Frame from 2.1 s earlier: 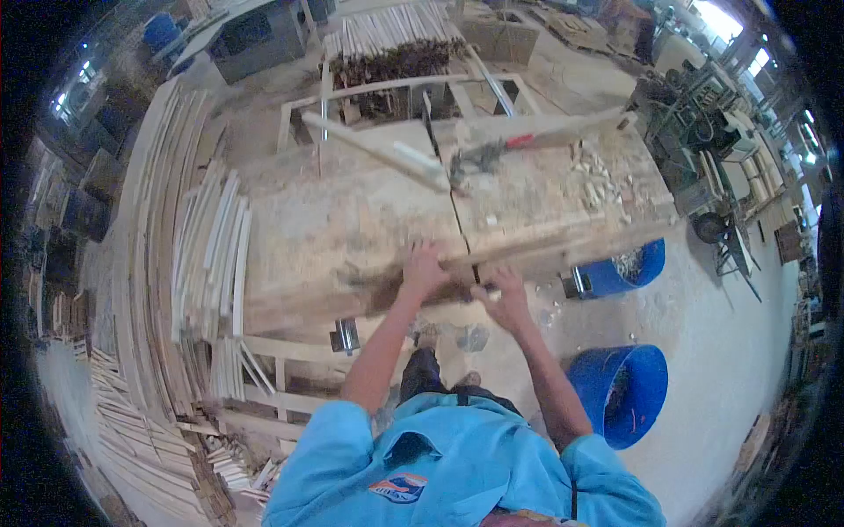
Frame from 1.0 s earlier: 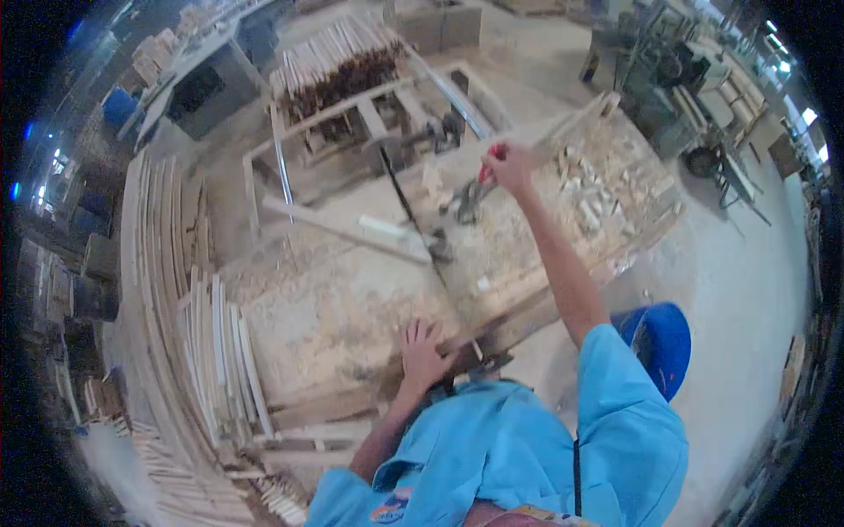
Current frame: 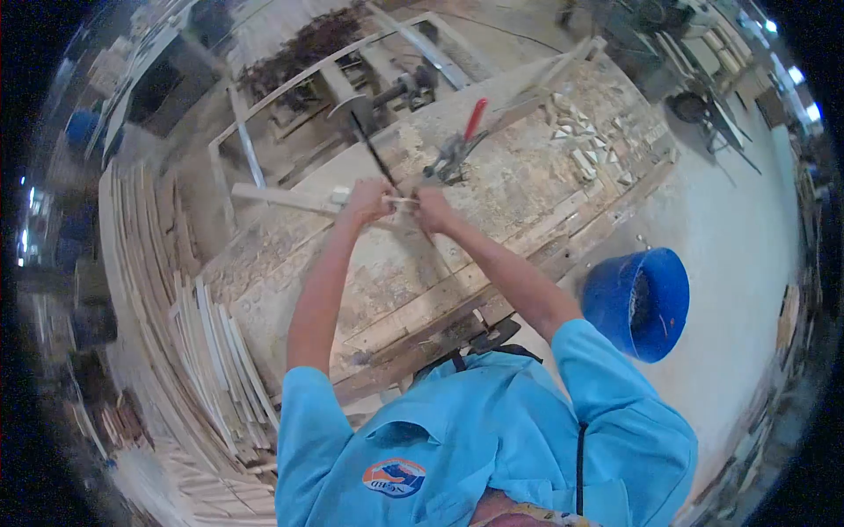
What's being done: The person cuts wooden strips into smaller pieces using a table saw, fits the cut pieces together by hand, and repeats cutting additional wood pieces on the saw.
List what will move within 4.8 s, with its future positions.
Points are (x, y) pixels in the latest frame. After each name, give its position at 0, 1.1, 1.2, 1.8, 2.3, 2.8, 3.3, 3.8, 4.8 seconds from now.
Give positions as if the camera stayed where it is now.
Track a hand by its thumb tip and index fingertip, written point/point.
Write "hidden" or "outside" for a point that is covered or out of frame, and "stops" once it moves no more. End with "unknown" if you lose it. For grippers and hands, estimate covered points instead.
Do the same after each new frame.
red-handled toggle clamp: (458, 148) (458, 148) (458, 148) (458, 148) (458, 148) (458, 148) (458, 148) (458, 148) (450, 174)
short pale wooden strip: (369, 203) (478, 257) (469, 265) (383, 190) (387, 208) (389, 216) (376, 206) (397, 212) (392, 213)
short pale wooden strip: (371, 198) (483, 254) (472, 261) (492, 273) (482, 267) (408, 197) (377, 201) (399, 206) (393, 208)
left hand: (392, 210)/(391, 198) (491, 272)/(489, 265) (471, 278)/(471, 276) (364, 192)/(367, 186) (374, 197)/(373, 195) (383, 203)/(383, 197) (355, 196)/(351, 191) (381, 202)/(381, 201) (390, 203)/(389, 198)
right hand: (414, 209)/(414, 202) (484, 252)/(487, 261) (490, 253)/(492, 261) (520, 252)/(521, 261) (511, 247)/(511, 251) (431, 194)/(429, 187) (400, 203)/(404, 200) (457, 188)/(460, 182) (486, 118)/(483, 130)

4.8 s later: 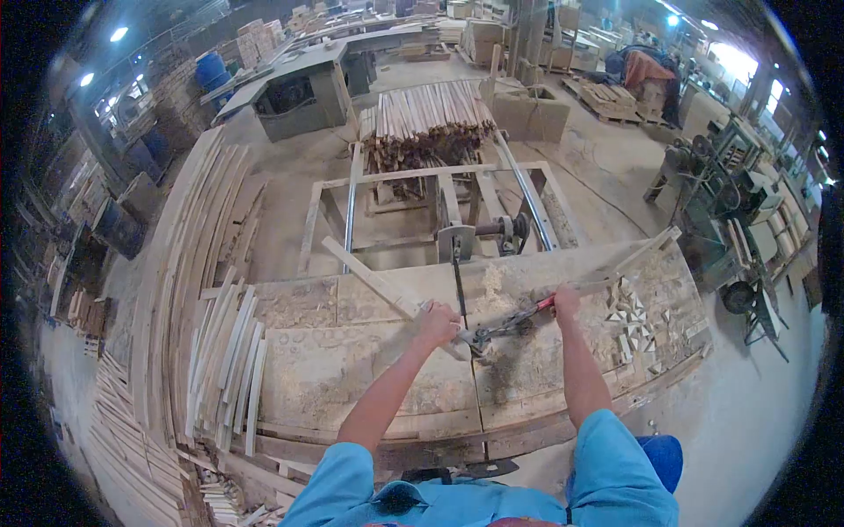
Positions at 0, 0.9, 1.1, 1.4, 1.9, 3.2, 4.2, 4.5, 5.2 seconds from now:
wooden sliding saw table: (472, 361) (475, 368) (475, 367) (474, 371) (478, 388) (471, 371) stops
red-handled toggle clamp: (512, 323) (526, 309) stops
short pale wooden strip: (454, 336) (447, 325) (447, 325) (447, 325) (447, 325) (447, 325) (448, 326) (440, 320) (448, 326)
short pale wooden strip: (455, 332) (450, 321) (450, 321) (450, 321) (450, 321) (450, 321) (451, 322) (444, 316) (454, 325)
small triangular wood offcuts: hidden hidden hidden hidden hidden hidden (480, 343) (473, 338) (517, 345)
left hand: (455, 328)/(456, 322) (477, 450)/(468, 423) (474, 450)/(467, 424) (471, 450)/(465, 425) (478, 452)/(467, 427) (468, 448)/(466, 420) (465, 351)/(463, 327) (457, 335)/(462, 322) (457, 343)/(456, 331)
right hand: (559, 286)/(554, 295) (486, 484)/(494, 473) (486, 483)/(493, 474) (485, 484)/(493, 478) (486, 493)/(496, 486) (549, 358)/(544, 361) (509, 336)/(512, 339) (471, 342)/(477, 341) (507, 338)/(508, 347)

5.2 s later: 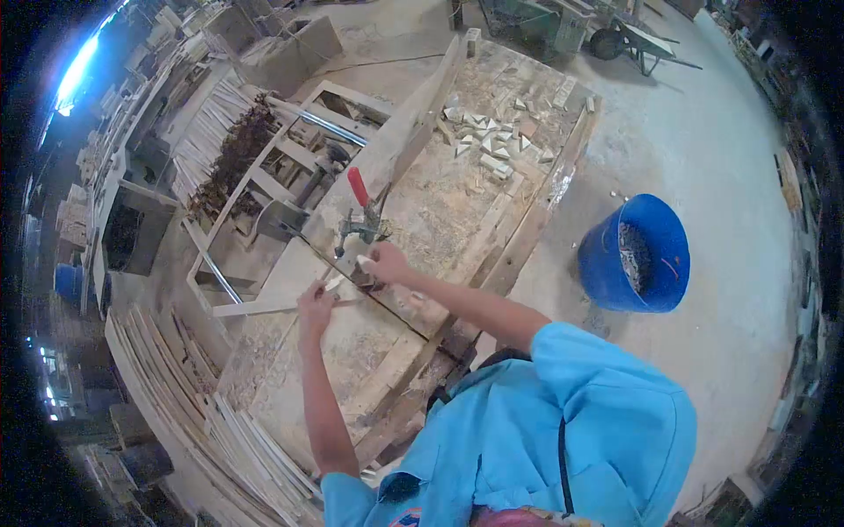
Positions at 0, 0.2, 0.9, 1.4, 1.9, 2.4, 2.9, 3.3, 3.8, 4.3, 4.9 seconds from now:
red-handled toggle clamp: (363, 217) (363, 217) (363, 217) (363, 217) (363, 217) (363, 217) (363, 217) (363, 217) (361, 218) (389, 215) (372, 228)
short pale wooden strip: (330, 286) (356, 310) (406, 302) (324, 288) (329, 287) (331, 289) (329, 287) (330, 287) hidden hidden (327, 287)
short pale wooden strip: (332, 282) (359, 306) (415, 300) (410, 302) (431, 295) (371, 279) (327, 280) (329, 282) hidden hidden (324, 282)
small triangular wood offcuts: (364, 262) (429, 163) hidden hidden hidden hidden hidden hidden hidden hidden hidden
left hand: (335, 299)/(326, 290) (365, 323)/(356, 318) (406, 320)/(407, 317) (318, 306)/(316, 301) (311, 282)/(312, 279) (324, 274)/(320, 267) (306, 282)/(300, 279) (322, 284)/(318, 282) (333, 285)/(332, 278) (338, 282)/(337, 277) (358, 317)/(335, 305)
right hand: (360, 261)/(372, 264) (422, 177)/(416, 182) (410, 301)/(416, 301) (430, 280)/(427, 277) (454, 283)/(450, 277) (389, 274)/(387, 268) (339, 276)/(342, 269) (352, 275)/(353, 272) (369, 178)/(375, 162) (393, 158)/(393, 156) (378, 169)/(381, 175)

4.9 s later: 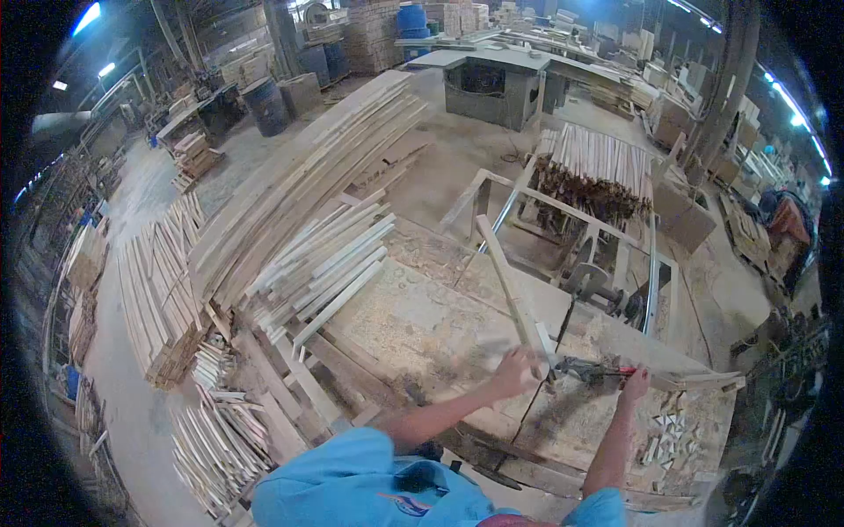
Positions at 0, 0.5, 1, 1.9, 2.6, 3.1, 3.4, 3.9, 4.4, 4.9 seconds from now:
wooden sliding saw table: (541, 385) (537, 390) (538, 392) (533, 403) (536, 397) (535, 390) stops
red-handled toggle clamp: (593, 370) (597, 373) (597, 373) (597, 373) (597, 373) (598, 373) (608, 370) stops
short pale wooden strip: (543, 340) (543, 340) (543, 340) (543, 340) (543, 340) (543, 340) (543, 340) (547, 354) (544, 349) (542, 369)
short pale wooden strip: (546, 336) (546, 336) (546, 336) (546, 336) (546, 336) (546, 336) (546, 336) (551, 353) (548, 349) (546, 369)
small triangular wood offcuts: hidden hidden hidden hidden hidden hidden (560, 368) (560, 368) (564, 362) (600, 404)
left hand: (534, 384)/(542, 362) (498, 453)/(507, 427) (496, 454)/(505, 429) (495, 454)/(505, 426) (491, 446)/(507, 426) (498, 447)/(511, 425) (495, 448)/(513, 424) (550, 359)/(561, 346) (546, 355)/(556, 351) (544, 376)/(548, 367)
right hand: (644, 363)/(637, 366) (495, 492)/(506, 483) (492, 483)/(498, 482) (492, 476)/(504, 475) (499, 481)/(509, 479) (637, 370)/(630, 368) (649, 355)/(647, 359) (576, 372)/(577, 371) (558, 361)/(560, 364) (600, 404)/(598, 406)

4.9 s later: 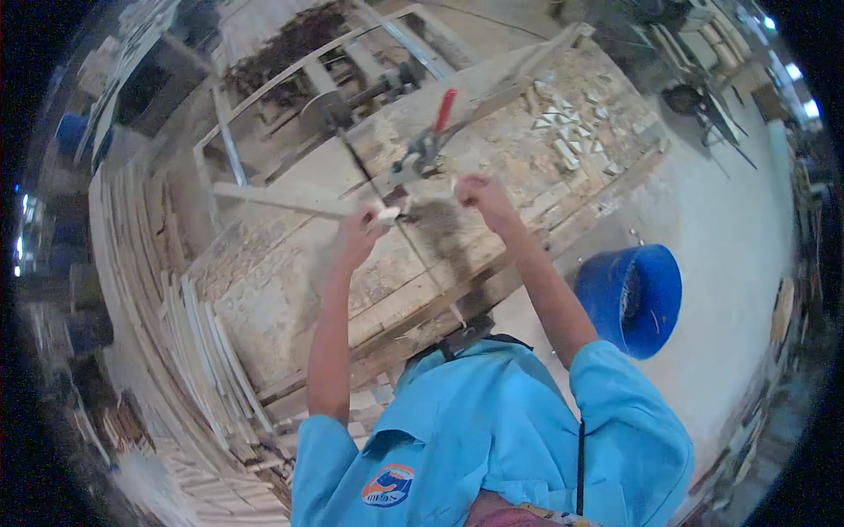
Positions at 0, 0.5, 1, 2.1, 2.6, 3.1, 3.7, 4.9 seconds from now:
short pale wooden strip: (381, 219) (445, 241) (394, 233) (377, 206) (362, 206) (372, 206) (382, 205) (364, 201)
short pale wooden strip: (384, 213) (455, 238) (424, 263) (404, 213) (364, 199) (374, 201) (381, 199) (363, 196)
left hand: (384, 227)/(377, 217) (456, 248)/(449, 243) (382, 248)/(380, 239) (374, 190)/(372, 185) (351, 194)/(345, 188) (363, 198)/(363, 194) (364, 203)/(368, 196) (437, 321)/(415, 296)
right hand: (461, 184)/(461, 186) (454, 235)/(452, 243) (448, 252)/(444, 241) (425, 212)/(427, 195) (379, 195)/(376, 186) (389, 195)/(395, 192) (460, 88)/(462, 89) (478, 358)/(477, 341)

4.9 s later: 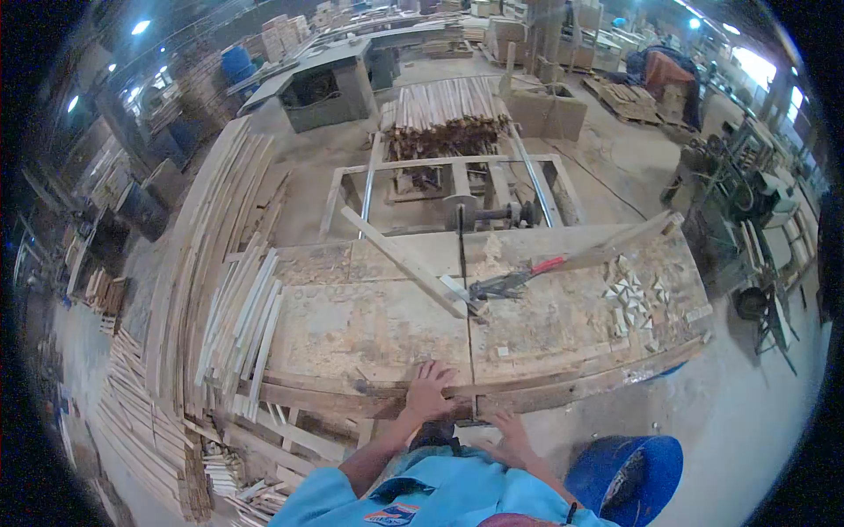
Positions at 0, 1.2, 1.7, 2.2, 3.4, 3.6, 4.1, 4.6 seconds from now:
wooden sliding saw table: (468, 324) (468, 355) (467, 351) (469, 333) (469, 325) stops
short pale wooden strip: (454, 289) (454, 289) (454, 289) (454, 289) (460, 294) (457, 294) (455, 287) (454, 338)
short pale wooden strip: (455, 285) (455, 285) (455, 285) (455, 285) (462, 290) (459, 291) (460, 285) (460, 336)
small triangular wood offcuts: hidden hidden hidden hidden (473, 297) (470, 297) (471, 293) (593, 290)
left hand: (459, 399)/(455, 371) (463, 407)/(456, 379) (457, 401)/(451, 374) (455, 395)/(454, 368) (458, 298)/(463, 276) (458, 295)/(461, 286) (458, 293)/(465, 284) (462, 348)/(462, 339)
right hand: (478, 434)/(485, 421) (465, 434)/(478, 427) (468, 428)/(480, 424) (480, 416)/(482, 412) (480, 296)/(481, 294) (470, 299)/(472, 300) (468, 295)/(474, 294) (579, 298)/(573, 297)

